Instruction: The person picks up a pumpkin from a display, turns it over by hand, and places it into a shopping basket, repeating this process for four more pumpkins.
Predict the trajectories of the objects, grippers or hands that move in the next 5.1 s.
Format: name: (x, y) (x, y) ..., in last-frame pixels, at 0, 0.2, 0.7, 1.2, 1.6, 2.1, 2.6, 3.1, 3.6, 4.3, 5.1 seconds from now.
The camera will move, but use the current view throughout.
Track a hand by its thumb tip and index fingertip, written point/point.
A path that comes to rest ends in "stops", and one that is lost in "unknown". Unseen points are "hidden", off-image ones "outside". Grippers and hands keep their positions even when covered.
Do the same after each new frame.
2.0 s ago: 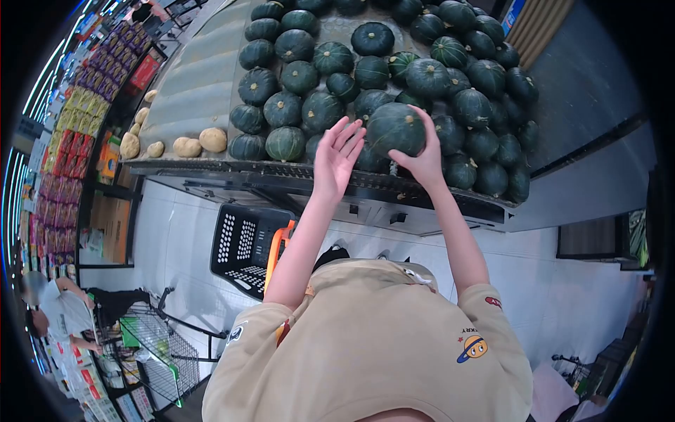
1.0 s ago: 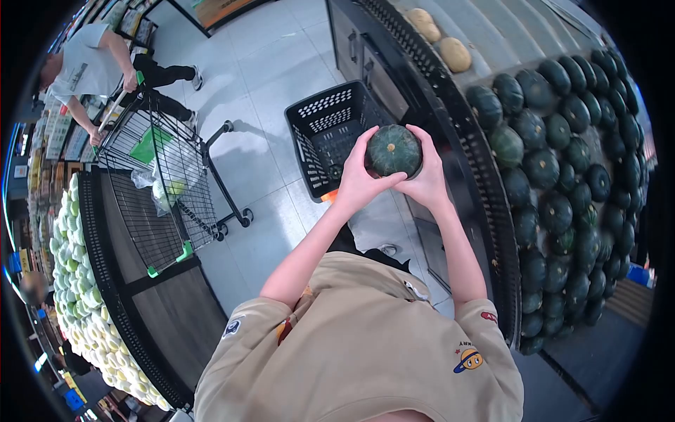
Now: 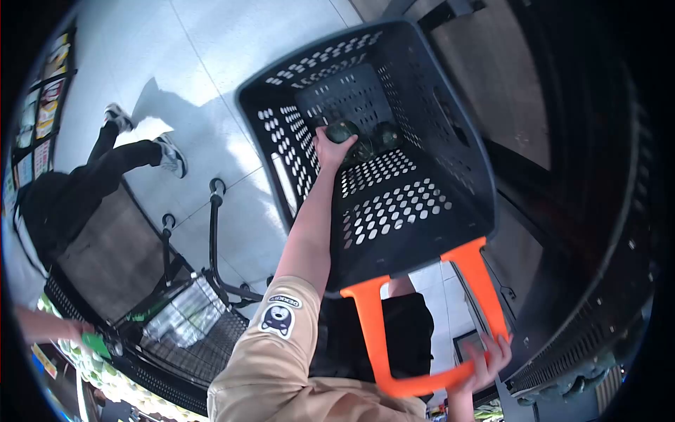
dark green pumpkin: (340, 132) (339, 123) (350, 128) (368, 146) hidden hidden hidden hidden hidden hidden hidden
dark green ribbed pumpkin: (568, 370) (568, 370) (568, 370) (568, 370) (568, 370) (568, 370) (568, 370) (567, 405) (566, 417) (565, 416) outside
black shopping basket with orange handle: (364, 158) (365, 157) (370, 167) (376, 155) (365, 136) stops
left hand: (355, 140)/(324, 128) (351, 130)/(323, 118) (355, 140)/(339, 121) (354, 216)/(356, 210) (433, 285)/(439, 270) (575, 391)/(588, 392) (555, 383)/(586, 368) (554, 411)/(581, 410) unknown
right hand: (465, 371)/(465, 349) (452, 362)/(484, 340) (461, 352)/(477, 340) (457, 365)/(467, 357) (495, 405)/(504, 403) (537, 397)/(540, 395) (540, 403)/(543, 401) (548, 403)/(556, 398) outside/(574, 413) outside/(569, 421) outside

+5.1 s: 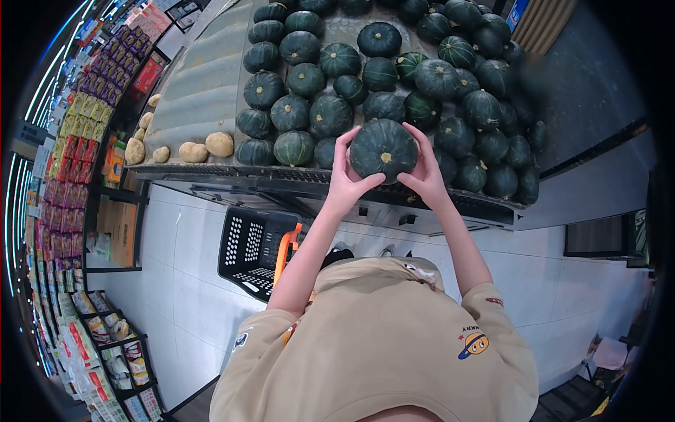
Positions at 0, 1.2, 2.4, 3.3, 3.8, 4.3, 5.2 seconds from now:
dark green ribbed pumpkin: (383, 151) (244, 268) (283, 238) hidden hidden hidden hidden
black shopping basket with orange handle: (256, 249) (256, 249) (246, 239) (230, 246) stops
left hand: (386, 176)/(358, 127) (235, 274)/(230, 269) (284, 242)/(276, 239) (222, 276)/(224, 272) (232, 271)/(232, 265) (242, 225)/(241, 215) (243, 167)/(240, 140)
right hand: (397, 177)/(407, 123) (277, 251)/(270, 227) (276, 255)/(280, 237) (256, 243)/(256, 230) (262, 174)/(259, 152) (257, 166)/(255, 141) (238, 154)/(233, 128)

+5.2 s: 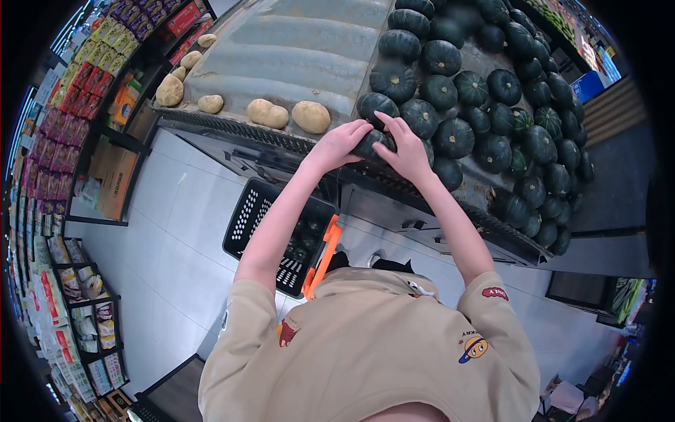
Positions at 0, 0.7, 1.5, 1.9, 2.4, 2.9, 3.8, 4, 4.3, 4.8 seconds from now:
large dark green pumpkin: (370, 143) (353, 144) (424, 130) (439, 138) (439, 142) (447, 147) (443, 147) (447, 154) (462, 161) (446, 180)
left hand: (357, 158)/(370, 128) (351, 151)/(344, 145) (400, 132)/(407, 128) (408, 135)/(419, 129) (408, 139)/(413, 127) (431, 142)/(437, 140) (437, 175)/(422, 125) (442, 186)/(436, 133) (460, 188)/(448, 136) (444, 213)/(429, 166)
right hand: (374, 146)/(379, 114) (380, 142)/(371, 123) (457, 139)/(444, 120) (480, 147)/(461, 126) (443, 168)/(453, 136) (470, 155)/(482, 133) (450, 170)/(465, 132) (449, 183)/(465, 134) (452, 190)/(460, 148) (444, 207)/(463, 160)

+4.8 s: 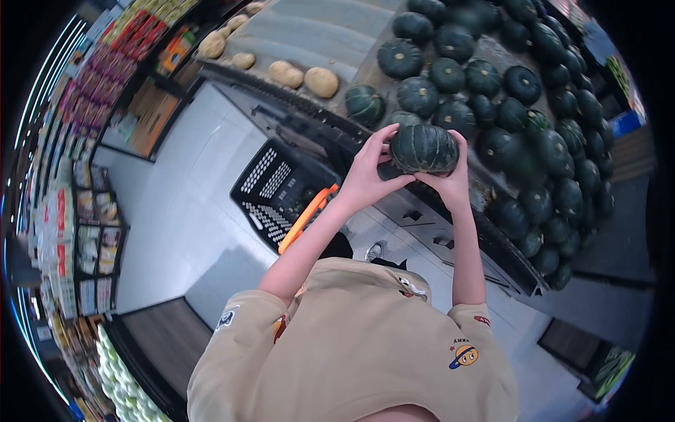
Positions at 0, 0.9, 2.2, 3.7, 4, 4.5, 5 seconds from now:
large dark green pumpkin: (424, 150) (232, 219) (288, 212) hidden hidden hidden hidden
lighter green striped pumpkin: (401, 120) (401, 120) (401, 120) (401, 120) (401, 120) (401, 120) (412, 131)
black shopping basket with orange handle: (282, 194) (253, 191) (275, 189) stops
left hand: (410, 178)/(398, 125) (226, 217)/(231, 227) (291, 212)/(282, 216) (321, 169)/(325, 157) (357, 115)/(352, 99) (381, 121)/(377, 96) (418, 147)/(398, 111)
right hand: (413, 174)/(445, 132) (281, 219)/(285, 214) (290, 220)/(307, 218) (398, 243)/(401, 229) (417, 209)/(422, 197) (503, 216)/(513, 209) (472, 181)/(480, 170)

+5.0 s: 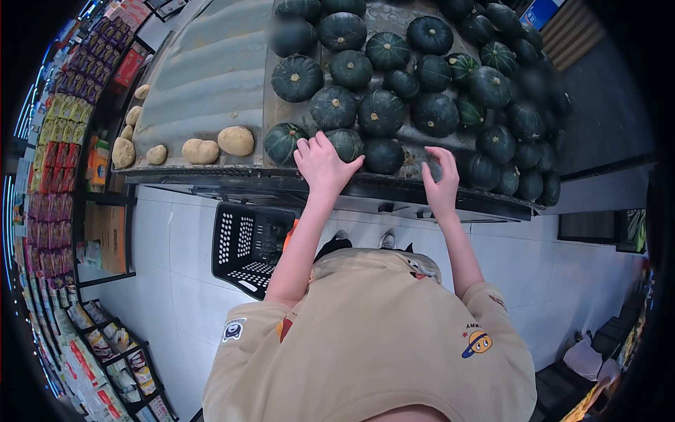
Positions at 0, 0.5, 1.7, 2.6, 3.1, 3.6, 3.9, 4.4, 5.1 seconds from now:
lighter green striped pumpkin: (344, 147) (342, 146) (336, 152) (369, 137) (389, 144) (370, 195) (343, 225) (253, 271) (245, 270)
left hand: (358, 159)/(321, 136) (351, 145)/(327, 145) (319, 139)/(333, 146) (331, 131)/(384, 132) (355, 136)/(397, 139) (377, 213)/(348, 190) (367, 246)/(310, 224) (220, 309)/(223, 274) (229, 274)/(239, 270)
right hand: (426, 165)/(428, 151) (379, 168)/(383, 146) (412, 156)/(414, 148) (392, 171)/(408, 121) (389, 178)/(409, 118) (377, 225)/(371, 161) (349, 257)/(336, 195) (261, 300)/(238, 249) (249, 276)/(235, 255)

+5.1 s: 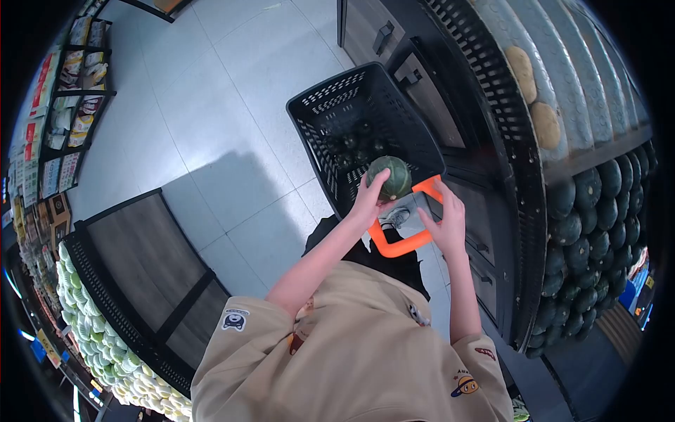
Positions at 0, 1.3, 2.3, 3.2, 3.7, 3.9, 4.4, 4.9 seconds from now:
lighter green striped pumpkin: (389, 177) (340, 124) hidden hidden hidden hidden hidden hidden
black shopping basket with orange handle: (361, 137) (361, 132) (379, 136) stops
left hand: (385, 170)/(380, 168) (345, 130)/(331, 124) (379, 177)/(381, 171) (552, 223)/(550, 211) (561, 226)/(579, 193) (558, 225)/(579, 193) (557, 224)/(583, 197) (562, 232)/(588, 203)
right hand: (420, 211)/(437, 181) (425, 215)/(437, 214) (503, 237)/(496, 241) (555, 288)/(562, 270) (558, 267)/(559, 253) (561, 264)/(562, 250) (560, 258)/(576, 250) (563, 237)/(591, 227)

